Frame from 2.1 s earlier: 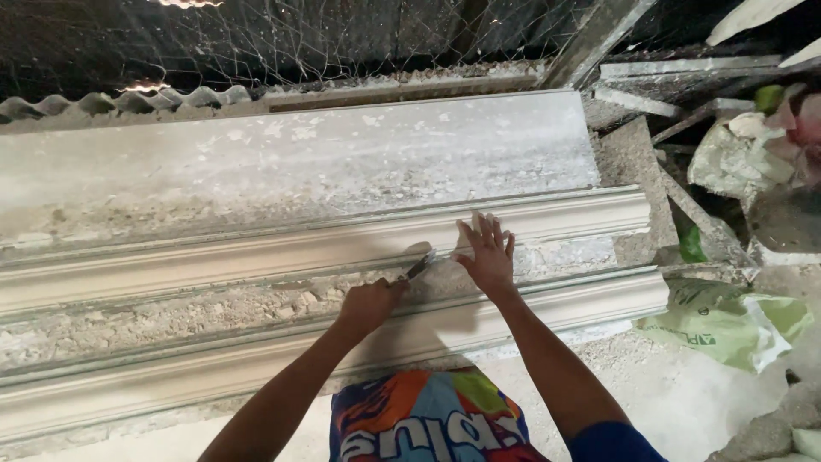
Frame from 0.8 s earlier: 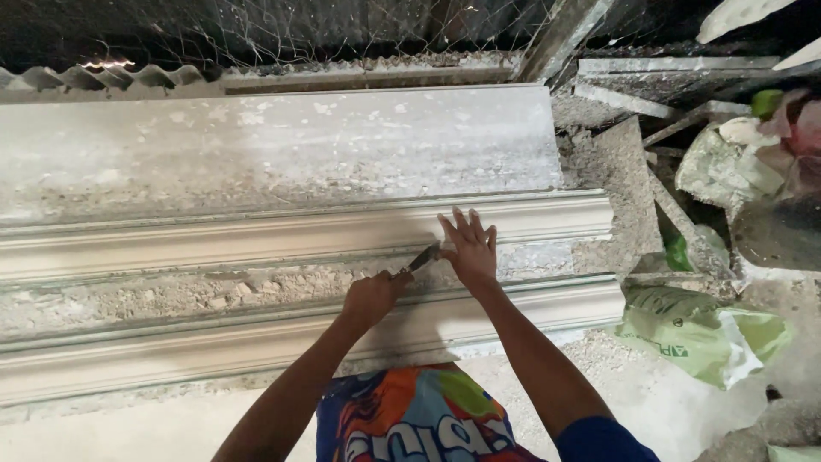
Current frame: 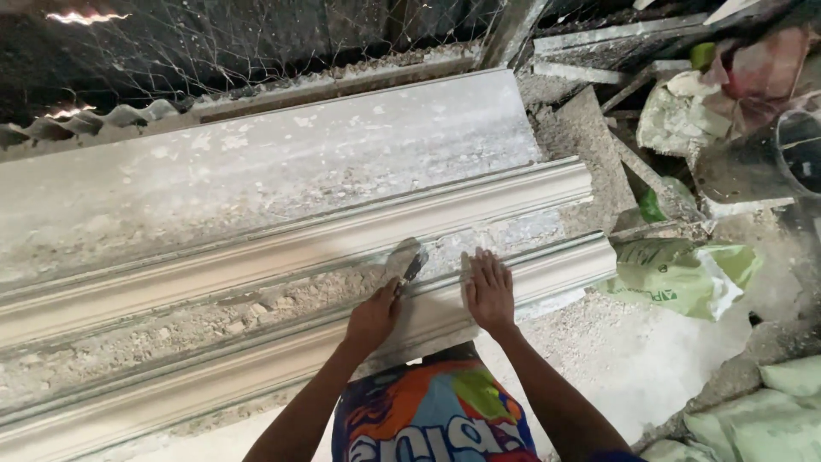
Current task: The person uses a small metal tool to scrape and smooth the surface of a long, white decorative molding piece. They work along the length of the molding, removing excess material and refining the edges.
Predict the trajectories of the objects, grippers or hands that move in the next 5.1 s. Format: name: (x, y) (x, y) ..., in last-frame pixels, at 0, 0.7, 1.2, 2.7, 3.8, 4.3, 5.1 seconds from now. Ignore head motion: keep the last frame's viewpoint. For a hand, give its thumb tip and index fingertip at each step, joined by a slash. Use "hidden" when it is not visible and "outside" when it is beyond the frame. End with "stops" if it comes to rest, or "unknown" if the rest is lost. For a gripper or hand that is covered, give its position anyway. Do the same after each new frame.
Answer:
small metal scraper: (410, 271) (461, 251) (479, 242) (494, 241) (491, 245) (496, 242) (503, 236)
left hand: (396, 301)/(396, 279) (444, 279)/(450, 269) (466, 269)/(470, 260) (469, 265)/(474, 257) (472, 268)/(473, 264) (480, 263)/(484, 258) (486, 258)/(488, 254)
right hand: (469, 281)/(471, 255) (532, 226)/(539, 188) (544, 221)/(549, 184) (553, 223)/(550, 188) stops

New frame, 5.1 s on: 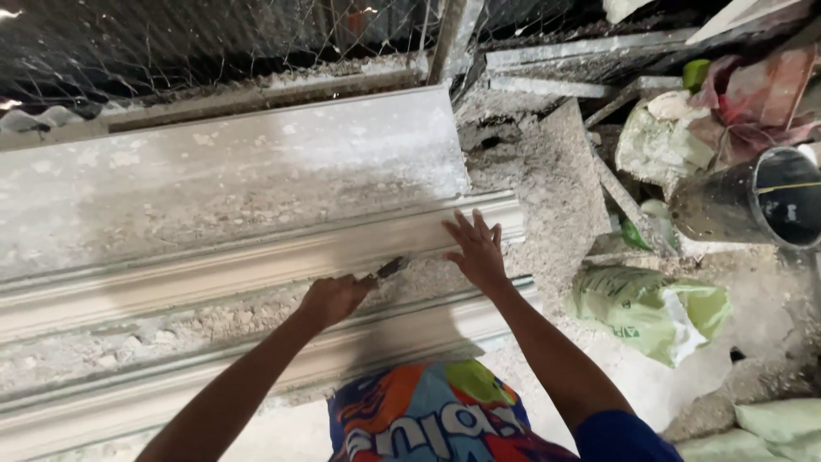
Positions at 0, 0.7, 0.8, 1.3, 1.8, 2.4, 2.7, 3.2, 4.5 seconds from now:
small metal scraper: (386, 269) (374, 271) (382, 268) (363, 276) (385, 287) (376, 286) (414, 281) (393, 268) (466, 272)
left hand: (361, 293)/(369, 286) (351, 296)/(353, 296) (363, 289)/(365, 290) (342, 301)/(354, 279) (362, 305)/(370, 299) (359, 298)/(369, 294) (383, 300)/(394, 285) (382, 291)/(383, 279) (461, 288)/(451, 286)
right hand: (444, 258)/(442, 223) (444, 256)/(439, 222) (444, 255)/(439, 222) (450, 252)/(441, 224) (454, 252)/(446, 224) (456, 249)/(444, 224) (458, 245)/(444, 224) (468, 249)/(457, 223) (497, 273)/(504, 248)

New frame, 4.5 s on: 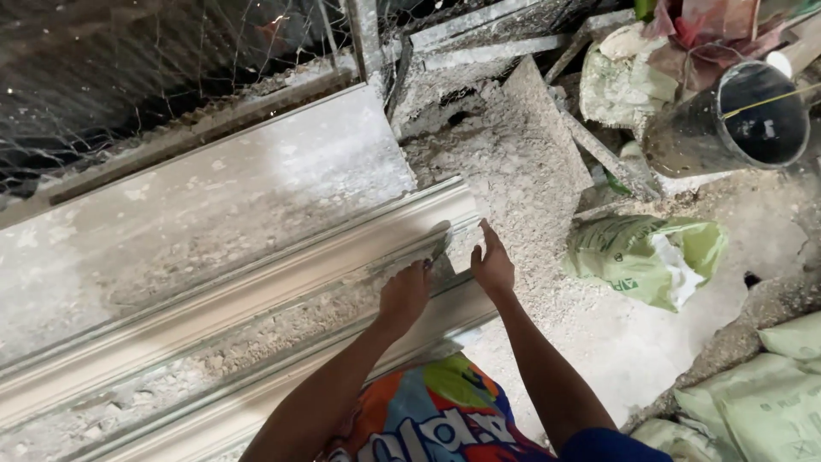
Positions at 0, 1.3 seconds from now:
small metal scraper: (435, 253) (469, 240)
left hand: (429, 271)/(424, 270) (459, 258)/(450, 267)

